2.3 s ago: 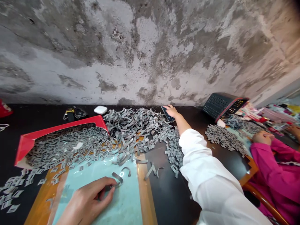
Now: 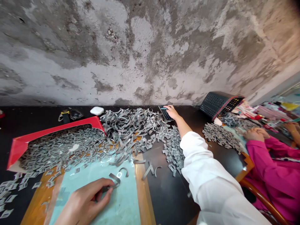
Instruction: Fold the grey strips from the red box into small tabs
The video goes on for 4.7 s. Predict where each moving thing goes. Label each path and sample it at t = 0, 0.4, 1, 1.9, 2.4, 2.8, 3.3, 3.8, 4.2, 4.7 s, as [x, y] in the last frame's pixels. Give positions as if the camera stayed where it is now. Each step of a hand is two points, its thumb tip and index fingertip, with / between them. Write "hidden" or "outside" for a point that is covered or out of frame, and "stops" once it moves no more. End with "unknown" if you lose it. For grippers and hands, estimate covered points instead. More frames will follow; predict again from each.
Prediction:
small grey strip tab: hidden [114, 185] [113, 184] [102, 171] [91, 171] [92, 176] [109, 196] [121, 203] [165, 162] hidden
right hand: [167, 110]/[164, 107] [167, 110]/[163, 107] [170, 107]/[169, 102] [165, 115]/[174, 114] [161, 115]/[171, 113] [159, 112]/[163, 106] [115, 203]/[111, 195] [125, 205]/[124, 201] [165, 166]/[163, 163] [115, 187]/[115, 184]

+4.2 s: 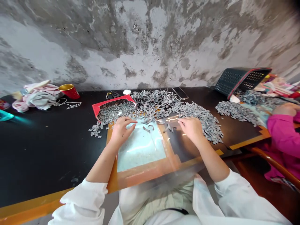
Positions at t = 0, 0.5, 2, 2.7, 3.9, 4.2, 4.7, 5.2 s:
grey fabric strip: hidden [144, 130] [148, 122] [148, 122] [147, 123] [146, 123] stops
left hand: [134, 123]/[136, 122] [132, 121]/[132, 118] [146, 122]/[146, 121] [147, 122]/[146, 123] [147, 122]/[144, 122] [146, 124]/[143, 121] [147, 127]/[143, 122] [147, 128]/[145, 123]
right hand: [179, 122]/[177, 122] [146, 132]/[146, 133] [149, 121]/[150, 125] [148, 125]/[147, 119] [147, 126]/[147, 122] [147, 127]/[146, 123] [146, 129]/[144, 126] [147, 126]/[147, 117]

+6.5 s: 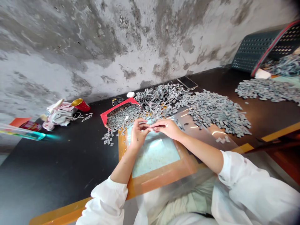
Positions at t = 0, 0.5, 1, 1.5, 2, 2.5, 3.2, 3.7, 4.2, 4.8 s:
left hand: [153, 128]/[146, 122] [150, 127]/[151, 125] [153, 129]/[152, 129] [153, 130]/[151, 131] [153, 130]/[152, 130] [148, 125]/[148, 124] [153, 126]/[153, 127] [152, 126]/[152, 127] [155, 127]/[155, 126] [156, 127]/[154, 126]
right hand: [153, 129]/[150, 127] [154, 128]/[152, 126] [154, 128]/[153, 126] [154, 129]/[152, 127] [153, 128]/[152, 126] [155, 125]/[154, 123] [156, 125]/[154, 120] [156, 125]/[154, 125] [158, 126]/[157, 125] [157, 124]/[157, 124]

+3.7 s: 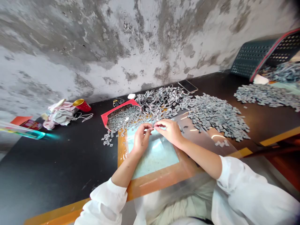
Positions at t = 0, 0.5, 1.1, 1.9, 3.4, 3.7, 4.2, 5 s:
grey fabric strip: [154, 128] [156, 126] [156, 127] [154, 128] [220, 115] hidden hidden hidden
left hand: [152, 128]/[152, 128] [155, 129]/[155, 127] [155, 128]/[154, 128] [154, 131]/[154, 130] [137, 123]/[136, 122] stops
right hand: [156, 127]/[154, 127] [158, 128]/[157, 127] [157, 126]/[157, 125] [156, 129]/[155, 129] [228, 121]/[218, 118] [222, 121]/[219, 120] [230, 111]/[228, 112] [224, 112]/[224, 113]

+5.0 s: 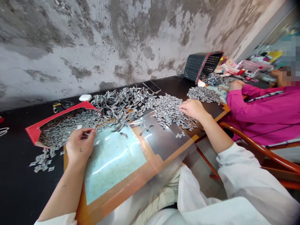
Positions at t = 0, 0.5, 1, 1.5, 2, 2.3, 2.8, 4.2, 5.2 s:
grey fabric strip: hidden [128, 135] [116, 131] [112, 132] [111, 132] [111, 132] [112, 133] [113, 133] [112, 137]
left hand: [94, 131]/[93, 130] [113, 139]/[114, 133] [98, 134]/[97, 130] [97, 133]/[98, 133] [98, 131]/[98, 128] [107, 131]/[107, 130] [111, 134]/[110, 130] [109, 135]/[111, 132] [112, 137]/[110, 136]
right hand: [179, 110]/[179, 111] [130, 130]/[134, 132] [120, 130]/[116, 131] [113, 130]/[112, 134] [112, 132]/[112, 133] [111, 131]/[112, 135] [113, 133]/[116, 137] [114, 135]/[111, 133] [113, 137]/[109, 137]

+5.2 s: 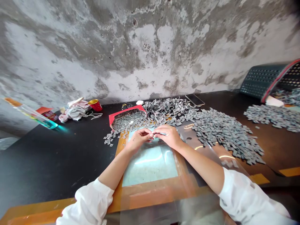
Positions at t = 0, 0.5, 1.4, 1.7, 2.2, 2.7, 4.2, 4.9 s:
right hand: [154, 135]/[151, 134] [154, 136]/[152, 134] [154, 132]/[159, 129] [155, 131]/[159, 130] [155, 133]/[153, 132] stops

